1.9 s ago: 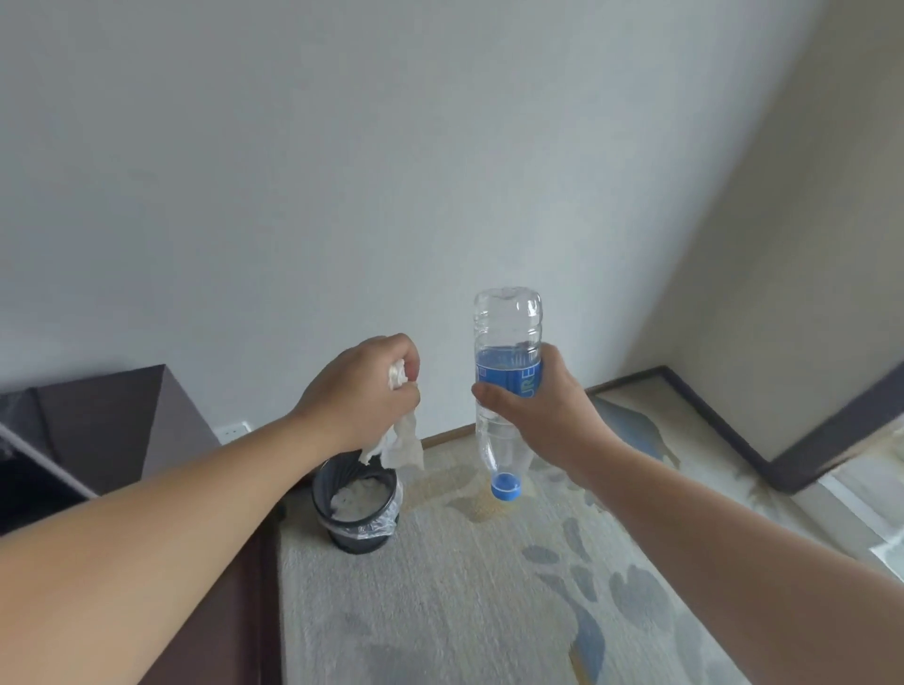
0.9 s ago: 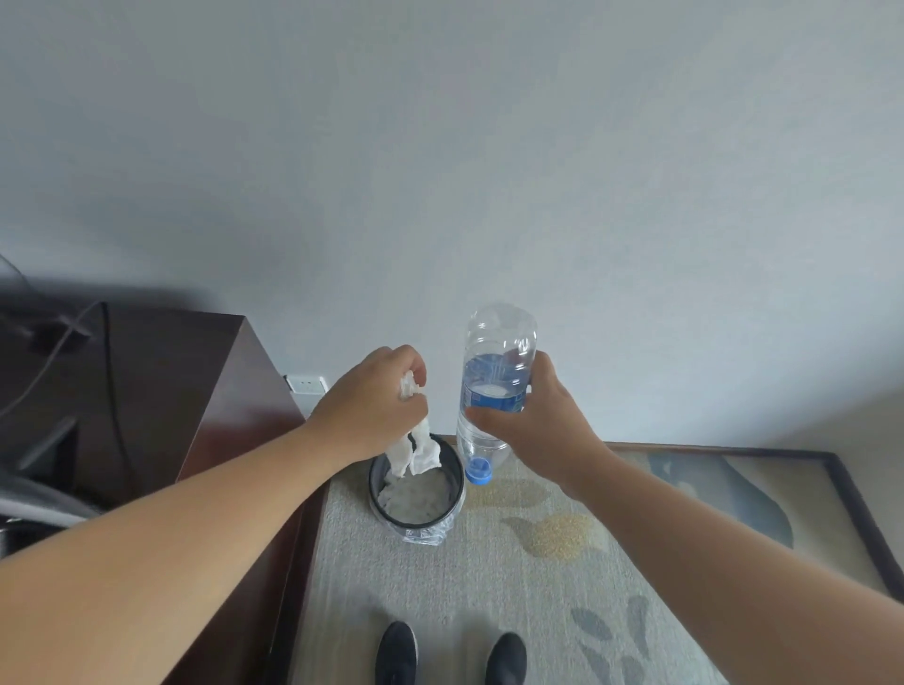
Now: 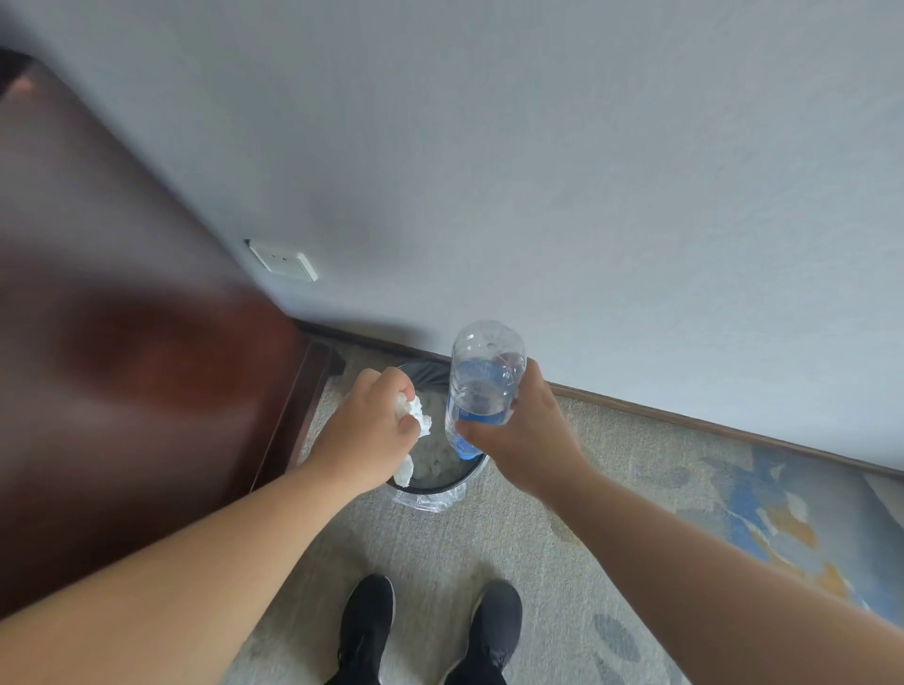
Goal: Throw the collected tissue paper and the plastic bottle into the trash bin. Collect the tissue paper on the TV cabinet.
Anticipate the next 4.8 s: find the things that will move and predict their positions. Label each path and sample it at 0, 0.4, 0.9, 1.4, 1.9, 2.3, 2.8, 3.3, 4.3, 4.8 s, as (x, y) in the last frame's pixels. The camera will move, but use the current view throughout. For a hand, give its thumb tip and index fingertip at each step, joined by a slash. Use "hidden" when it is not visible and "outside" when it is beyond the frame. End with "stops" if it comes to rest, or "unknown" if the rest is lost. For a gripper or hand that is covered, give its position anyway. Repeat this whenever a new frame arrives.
clear plastic bottle with blue label: (483, 391) (465, 407) (459, 413) (409, 422) stops
left hand: (403, 413)/(412, 398) (418, 428)/(424, 402) (403, 433)/(398, 403) (411, 408)/(409, 371) (404, 310)/(391, 234) unknown
right hand: (459, 420)/(491, 373) (441, 431)/(465, 392) (437, 437)/(461, 393) (464, 393)/(483, 351) (500, 303)/(515, 235) unknown

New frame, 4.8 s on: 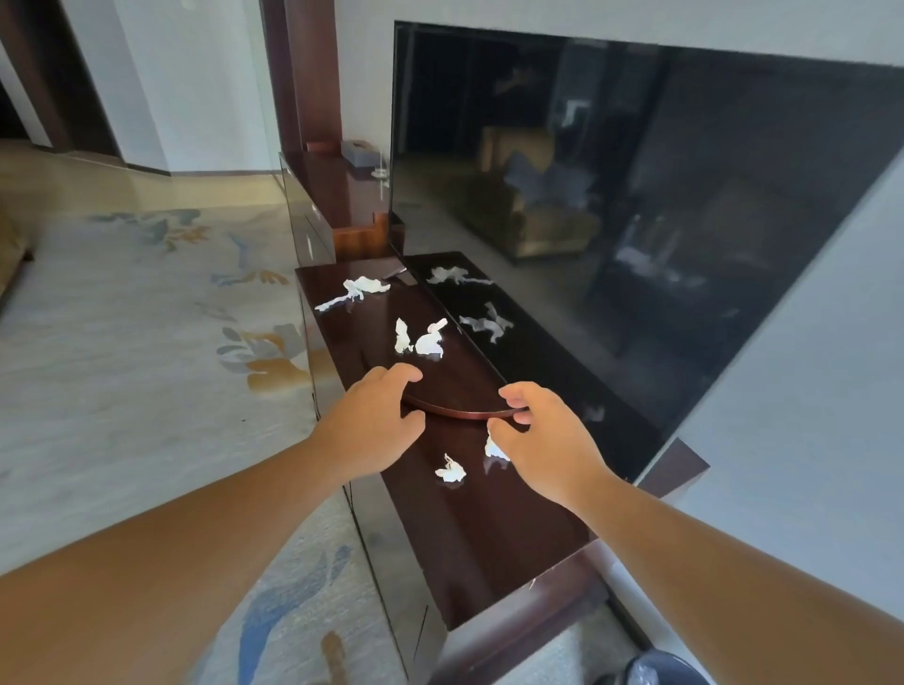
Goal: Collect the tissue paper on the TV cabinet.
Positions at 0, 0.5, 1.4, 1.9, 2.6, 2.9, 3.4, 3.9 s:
small crumpled white tissue: (451, 470) (451, 470) (451, 470) (456, 470) (438, 431) (414, 384) hidden hidden
small crumpled white tissue: (494, 448) (494, 448) (494, 448) (494, 446) (480, 449) (461, 391) (429, 326) (417, 298)
left hand: (421, 403)/(420, 364) (430, 417)/(428, 389) (454, 461)/(458, 441) (446, 471)/(454, 470) (431, 431)/(443, 439) (419, 382)/(417, 396) (345, 296)/(352, 306) (359, 270)/(361, 281)
right hand: (491, 415)/(495, 383) (482, 425)/(487, 401) (481, 446)/(487, 429) (481, 448)/(486, 428) (485, 447)/(479, 445) (465, 389)/(457, 386) (425, 325)/(414, 321) (409, 294)/(400, 290)

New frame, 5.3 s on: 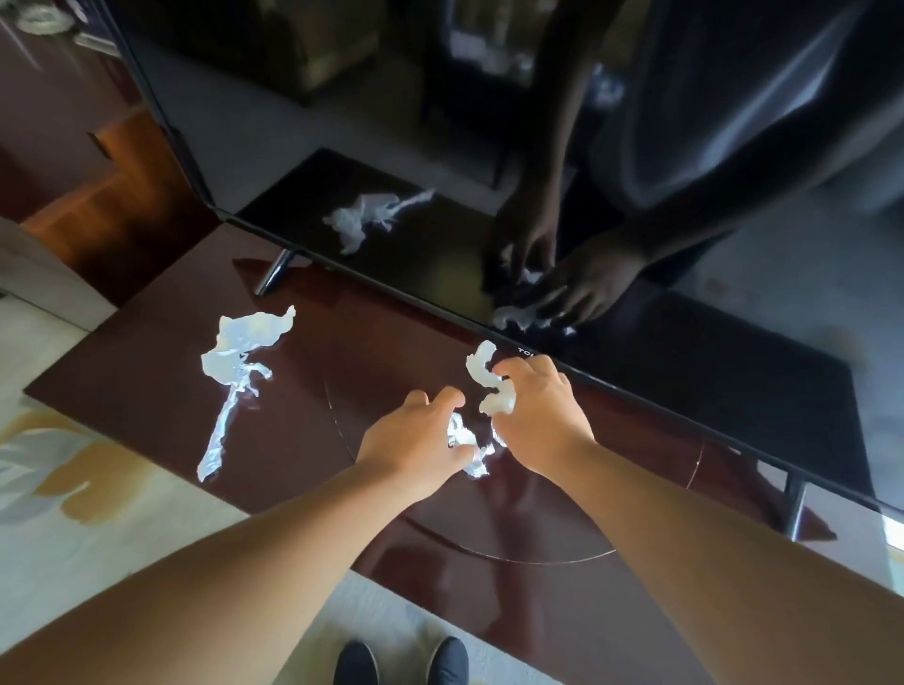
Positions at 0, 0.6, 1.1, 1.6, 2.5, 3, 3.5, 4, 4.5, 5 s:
narrow crumpled white tissue: (468, 445) (460, 437) (373, 391) hidden hidden hidden hidden hidden hidden hidden
crumpled white tissue with twisted tip: (493, 386) (492, 397) (457, 364) (370, 399) (236, 339) (256, 327) hidden hidden hidden hidden
long twisted white tissue strip: (223, 424) (223, 424) (223, 424) (223, 424) (223, 424) (223, 424) (236, 378) (191, 359) (210, 344) (195, 362)
wide crumpled white tissue: (247, 339) (247, 339) (247, 339) (247, 339) (247, 339) (247, 339) (242, 339) (242, 315) (246, 355) (242, 357)
left hand: (472, 441)/(460, 400) (445, 427)/(446, 424) (354, 391)/(376, 387) (245, 379)/(242, 395) (145, 354)/(132, 346) (199, 387)/(183, 381) (223, 395)/(210, 401) (159, 339)/(169, 335) (215, 356)/(206, 344) (174, 334)/(197, 332)
right hand: (506, 410)/(494, 362) (514, 410)/(507, 398) (427, 382)/(459, 368) (372, 367)/(360, 366) (223, 339)/(217, 345) (244, 331)/(241, 323) (257, 345)/(266, 328) (282, 313)/(281, 303) (238, 323)/(269, 319) (259, 322)/(243, 317)

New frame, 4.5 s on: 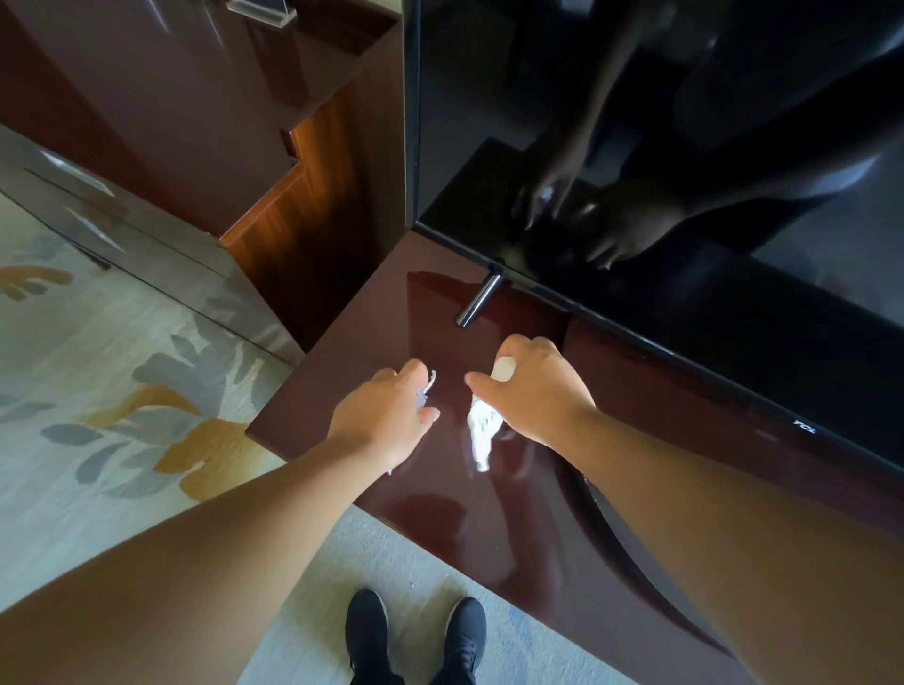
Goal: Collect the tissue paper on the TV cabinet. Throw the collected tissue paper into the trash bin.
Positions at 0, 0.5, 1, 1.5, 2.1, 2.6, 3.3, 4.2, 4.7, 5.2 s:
long twisted white tissue strip: (427, 387) (421, 412) (427, 394) hidden hidden hidden hidden hidden hidden hidden
wide crumpled white tissue: (487, 412) (485, 415) (495, 400) (514, 384) (602, 360) outside hidden hidden hidden hidden
left hand: (432, 401)/(420, 385) (397, 378)/(416, 374) (415, 394)/(424, 374) (435, 380)/(441, 388) (532, 315)/(502, 361) (802, 383)/(679, 429) unknown
right hand: (475, 373)/(498, 365) (493, 370)/(476, 364) (508, 389)/(482, 366) (507, 397)/(497, 392) (607, 372)/(576, 369) (864, 496)/(839, 514) unknown

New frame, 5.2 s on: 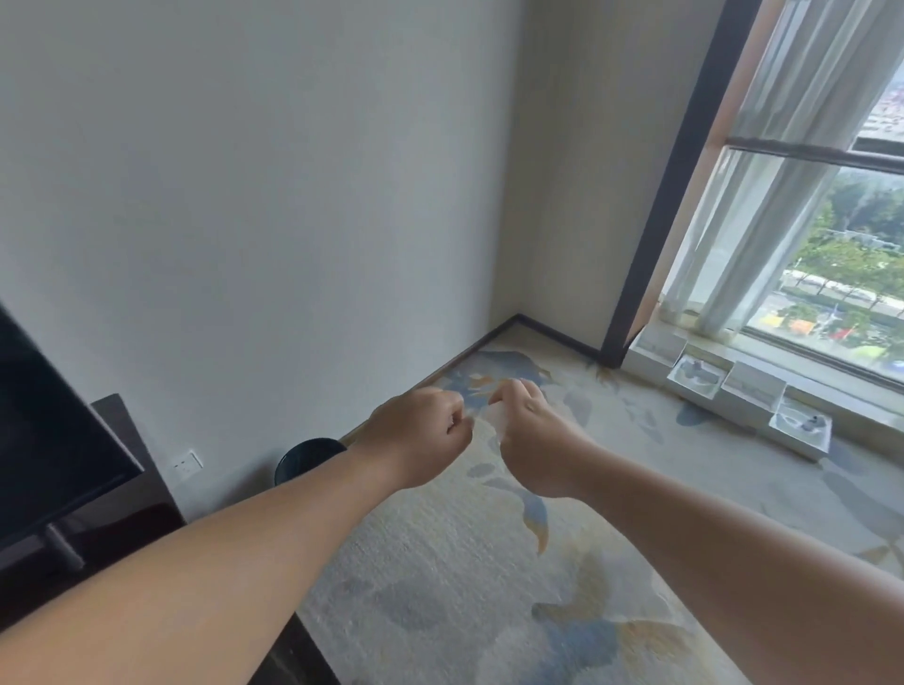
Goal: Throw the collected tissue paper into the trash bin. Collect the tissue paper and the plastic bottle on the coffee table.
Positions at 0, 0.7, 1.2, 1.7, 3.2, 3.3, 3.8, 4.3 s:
wide crumpled white tissue: (493, 415) (385, 308) (330, 292) (307, 303) hidden hidden hidden hidden
left hand: (464, 415)/(438, 432) (347, 316)/(356, 309) (296, 307)/(307, 303) (282, 325)/(281, 317) (255, 339)/(245, 336) (252, 325)/(241, 322) (245, 263)/(223, 260) (253, 261)/(218, 263)
right hand: (517, 430)/(492, 410) (399, 306)/(382, 299) (341, 287)/(321, 281) (310, 301)/(299, 299) (264, 326)/(258, 326) (258, 310)/(251, 310) (255, 252)/(238, 249) (262, 257)/(226, 256)

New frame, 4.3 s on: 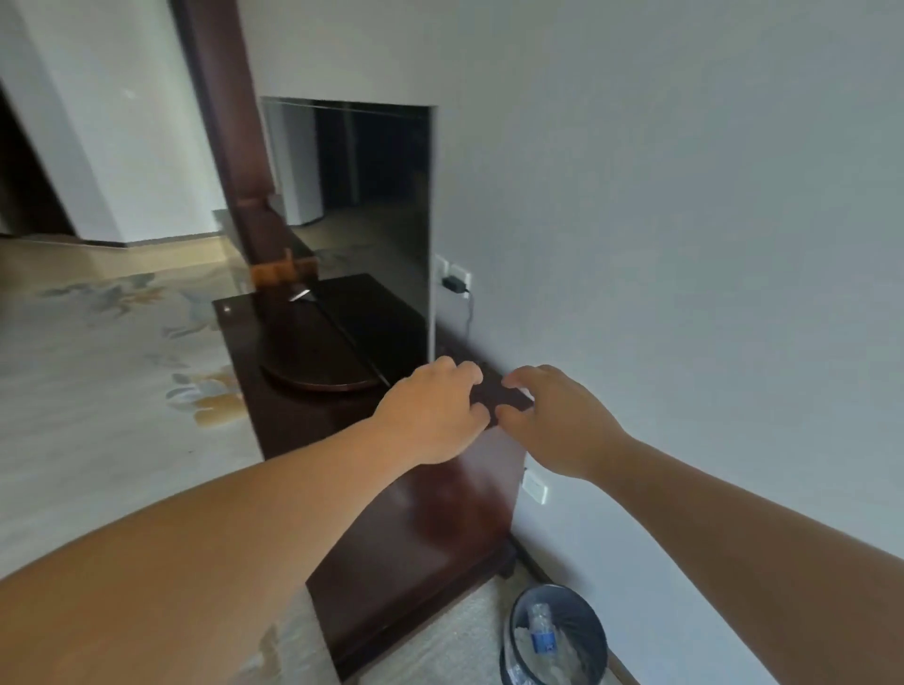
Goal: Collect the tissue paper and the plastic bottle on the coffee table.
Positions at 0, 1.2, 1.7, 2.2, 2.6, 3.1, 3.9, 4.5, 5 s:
left hand: (484, 397)/(479, 371) outside outside unknown
right hand: (497, 404)/(500, 375) outside outside outside unknown

